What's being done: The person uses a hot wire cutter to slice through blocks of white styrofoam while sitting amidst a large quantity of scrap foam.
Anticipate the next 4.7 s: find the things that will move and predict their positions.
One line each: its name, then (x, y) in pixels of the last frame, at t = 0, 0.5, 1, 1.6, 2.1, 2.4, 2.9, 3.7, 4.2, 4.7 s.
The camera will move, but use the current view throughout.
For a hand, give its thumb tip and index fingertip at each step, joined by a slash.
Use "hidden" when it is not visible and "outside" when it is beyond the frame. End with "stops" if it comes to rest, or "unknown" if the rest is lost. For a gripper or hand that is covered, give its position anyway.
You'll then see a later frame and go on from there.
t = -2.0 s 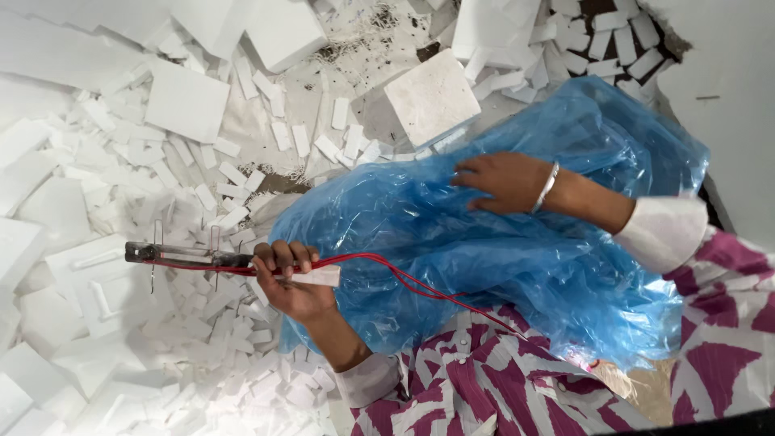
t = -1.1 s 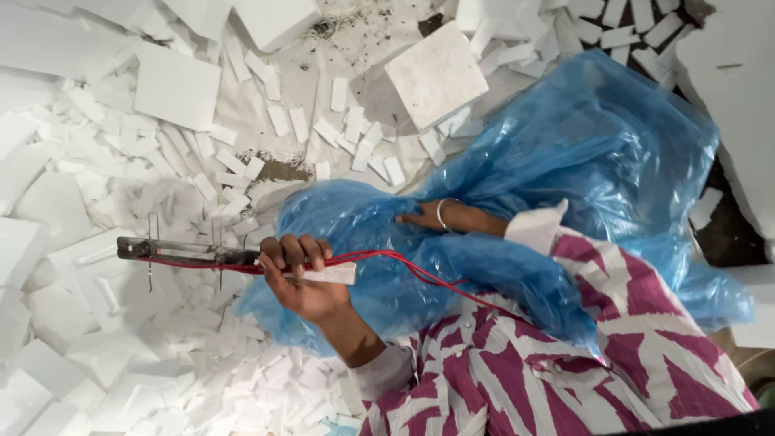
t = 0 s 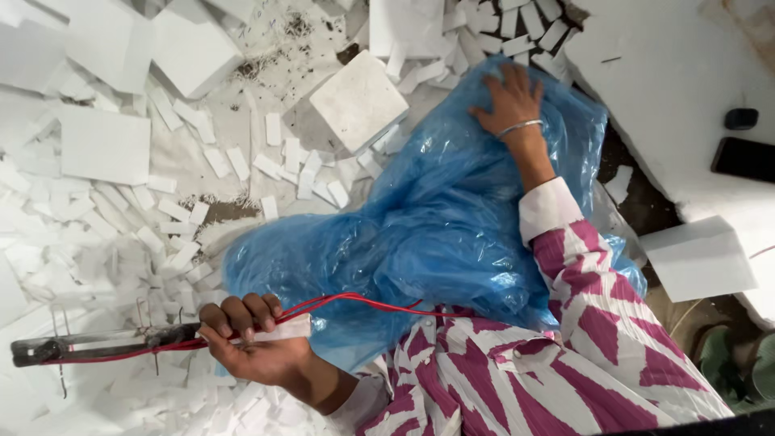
hot wire cutter with red cable: (157, 339) (205, 274) (272, 174) (315, 117) (342, 103) (358, 86) (363, 75) (382, 50) (378, 56) (377, 60)
square white foam block: (194, 51) (194, 51) (194, 51) (194, 51) (194, 51) (194, 51) (164, 50) (334, 125) stops
left hand: (199, 331)/(233, 333) (246, 272)/(269, 273) (322, 184)/(345, 190) (337, 155)/(355, 150) (366, 174)/(369, 170) (225, 129)/(188, 110) (210, 106)/(171, 98) (329, 340)/(330, 339) (323, 350)/(325, 350) (324, 358)/(326, 352)
right hand: (468, 109)/(479, 72) (461, 120)/(447, 92) (395, 349)/(383, 354) (357, 162)/(356, 142) (372, 149)/(370, 145) (379, 136)/(383, 131) (387, 123)/(387, 116) (398, 113)/(404, 101) stops

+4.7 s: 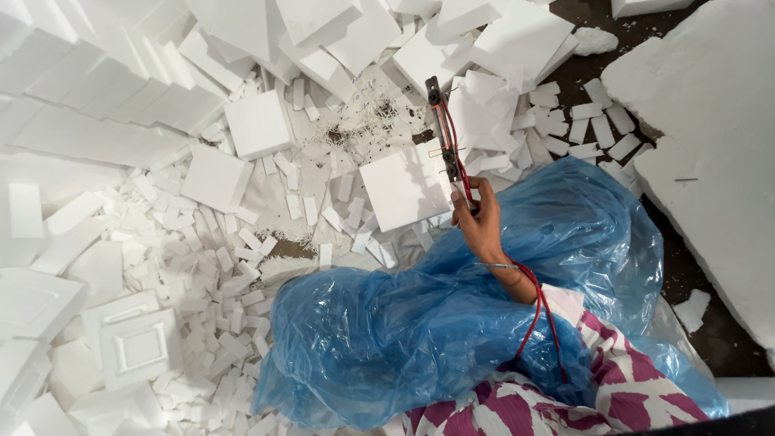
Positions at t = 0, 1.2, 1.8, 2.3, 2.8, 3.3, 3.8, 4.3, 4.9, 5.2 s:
hot wire cutter with red cable: (447, 148) (449, 165) (430, 169) (428, 168) (428, 171) (426, 164) (432, 166) (433, 169) (420, 175) (409, 183)
square white foam block: (402, 190) (398, 182) (397, 177) (399, 176) (398, 175) (400, 175) stops
left hand: (338, 387)/(339, 384) (370, 202)/(366, 194) (388, 199)/(365, 179) (389, 199)/(367, 178) (387, 203)/(369, 181) (392, 203)/(370, 181) stops
right hand: (454, 193)/(459, 186) (455, 203)/(463, 196) (443, 212)/(451, 202) (443, 210)/(450, 203) (442, 208)/(450, 199) (440, 208)/(449, 201) (447, 209)/(455, 200) (447, 210)/(456, 201) (436, 215)/(443, 206) (425, 223)/(432, 212)

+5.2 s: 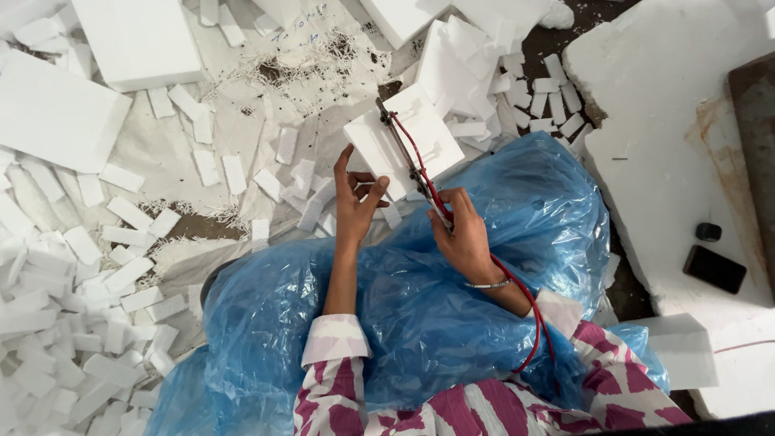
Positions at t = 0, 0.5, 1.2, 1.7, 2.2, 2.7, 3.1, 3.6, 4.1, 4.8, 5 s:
hot wire cutter with red cable: (411, 161) (397, 168) (516, 98) (498, 99) (499, 95) (485, 103) (442, 141) (437, 142) (432, 147) (412, 165) (407, 171)
square white foam block: (394, 145) (397, 142) (396, 148) (409, 152) (404, 177) (398, 154) stops
small white foam strip: hidden hidden (395, 162) (383, 155) (274, 159) hidden hidden hidden hidden hidden hidden
left hand: (386, 178)/(349, 146) (386, 176)/(352, 145) (351, 171)/(339, 146) (391, 176)/(399, 138) (290, 174)/(252, 170) (352, 170)/(324, 145) (365, 164)/(336, 138) (365, 166)/(337, 140) (374, 174)/(337, 146) stops
right hand: (430, 211)/(438, 198) (419, 216)/(427, 203) (506, 156)/(515, 149) (495, 157)/(505, 149) (495, 155)/(502, 147) (486, 162)/(494, 153) (464, 195)/(472, 183) (461, 190)/(469, 178) (456, 194)/(465, 181) (439, 211)/(449, 197) (435, 214)/(444, 200)

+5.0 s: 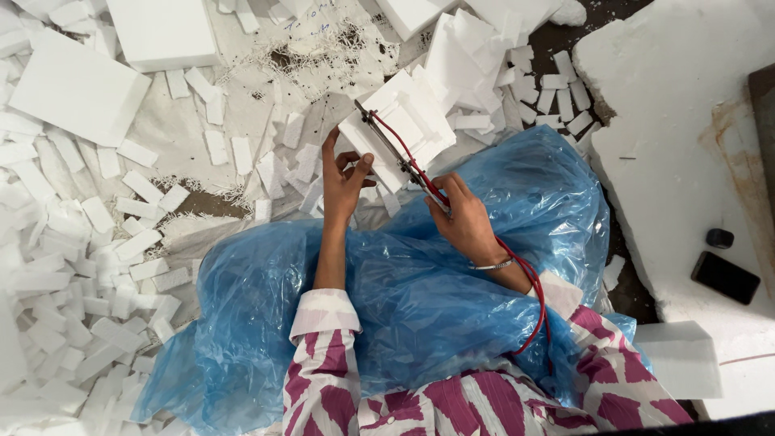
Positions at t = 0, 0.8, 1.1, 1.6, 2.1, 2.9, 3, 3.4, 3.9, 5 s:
hot wire cutter with red cable: (400, 155) (458, 114) (497, 109) (484, 118) (466, 94) (466, 100) (456, 104) (427, 119) (412, 131) (387, 144)
square white foam block: (392, 133) (386, 135) (318, 233) outside outside stops
square white foam block: (79, 87) (79, 87) (79, 87) (79, 87) (9, 80) (368, 129) (367, 134) (362, 134) stops
left hand: (370, 155)/(336, 129) (360, 163)/(322, 132) (288, 274)/(240, 226) outside (94, 132)/(37, 117) (370, 176)/(327, 145) (338, 156)/(299, 136) (341, 158)/(315, 133) (346, 160)/(312, 132) (346, 164)/(319, 138)
right hand: (426, 199)/(436, 186) (464, 176)/(469, 172) (492, 158)/(499, 157) (470, 159)/(483, 159) (448, 148)/(464, 145) (462, 156)/(471, 153) (456, 161)/(465, 153) (438, 177)/(444, 166) (429, 183)/(436, 171) (405, 192)/(415, 179)

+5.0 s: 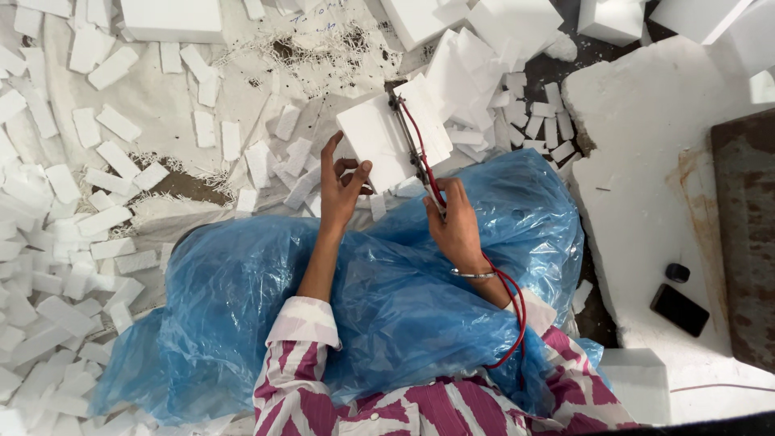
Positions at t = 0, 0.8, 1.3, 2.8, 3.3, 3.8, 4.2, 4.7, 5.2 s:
hot wire cutter with red cable: (413, 148) (389, 156) (482, 108) (472, 117) (464, 128) (465, 122) (442, 126) (437, 135) (419, 135)
square white foam block: (386, 140) (389, 139) (388, 138) (400, 131) (400, 131) (384, 128) (389, 130) stops
left hand: (369, 162)/(340, 134) (370, 162)/(342, 134) (361, 159)/(334, 129) (363, 149)/(343, 141) (433, 102)/(423, 94) (348, 152)/(331, 133) (368, 154)/(348, 129) stops
right hand: (425, 197)/(436, 185) (408, 207)/(415, 195) (476, 171)/(487, 160) (475, 171)/(486, 162) (472, 183)/(483, 174) (470, 177)/(479, 167) (451, 180)/(459, 172) (447, 180)/(456, 170) (434, 187)/(445, 172)

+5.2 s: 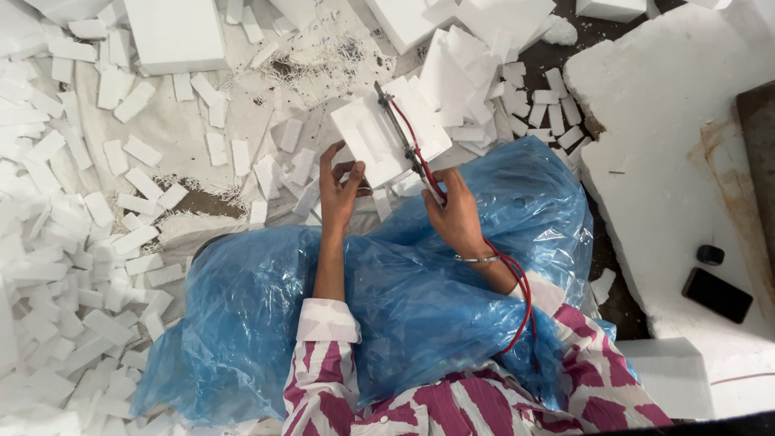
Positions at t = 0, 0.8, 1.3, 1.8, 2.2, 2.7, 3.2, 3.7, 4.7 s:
hot wire cutter with red cable: (406, 142) (387, 157) (437, 122) (479, 116) (486, 113) (480, 109) (462, 100) (464, 98) (469, 101)
square white foam block: (381, 136) (390, 132) (355, 159) outside stops
square white foam block: (177, 33) (177, 33) (177, 33) (177, 33) (177, 33) (177, 33) (161, 30) (299, 76) (375, 132)
left hand: (364, 163)/(343, 144) (368, 163)/(345, 143) (316, 190)/(293, 156) (376, 189)/(363, 170) (385, 186)/(384, 160) (225, 93)/(181, 76) (182, 62)/(139, 77) (278, 115)/(283, 131) (340, 167)/(348, 172)
right hand: (425, 191)/(435, 175) (409, 201)/(418, 189) (448, 183)/(453, 177) (475, 174)/(483, 171) (476, 172)/(487, 169) (468, 164)/(480, 162) (448, 155)/(462, 153) (460, 151)/(465, 150) (458, 138)/(462, 139)

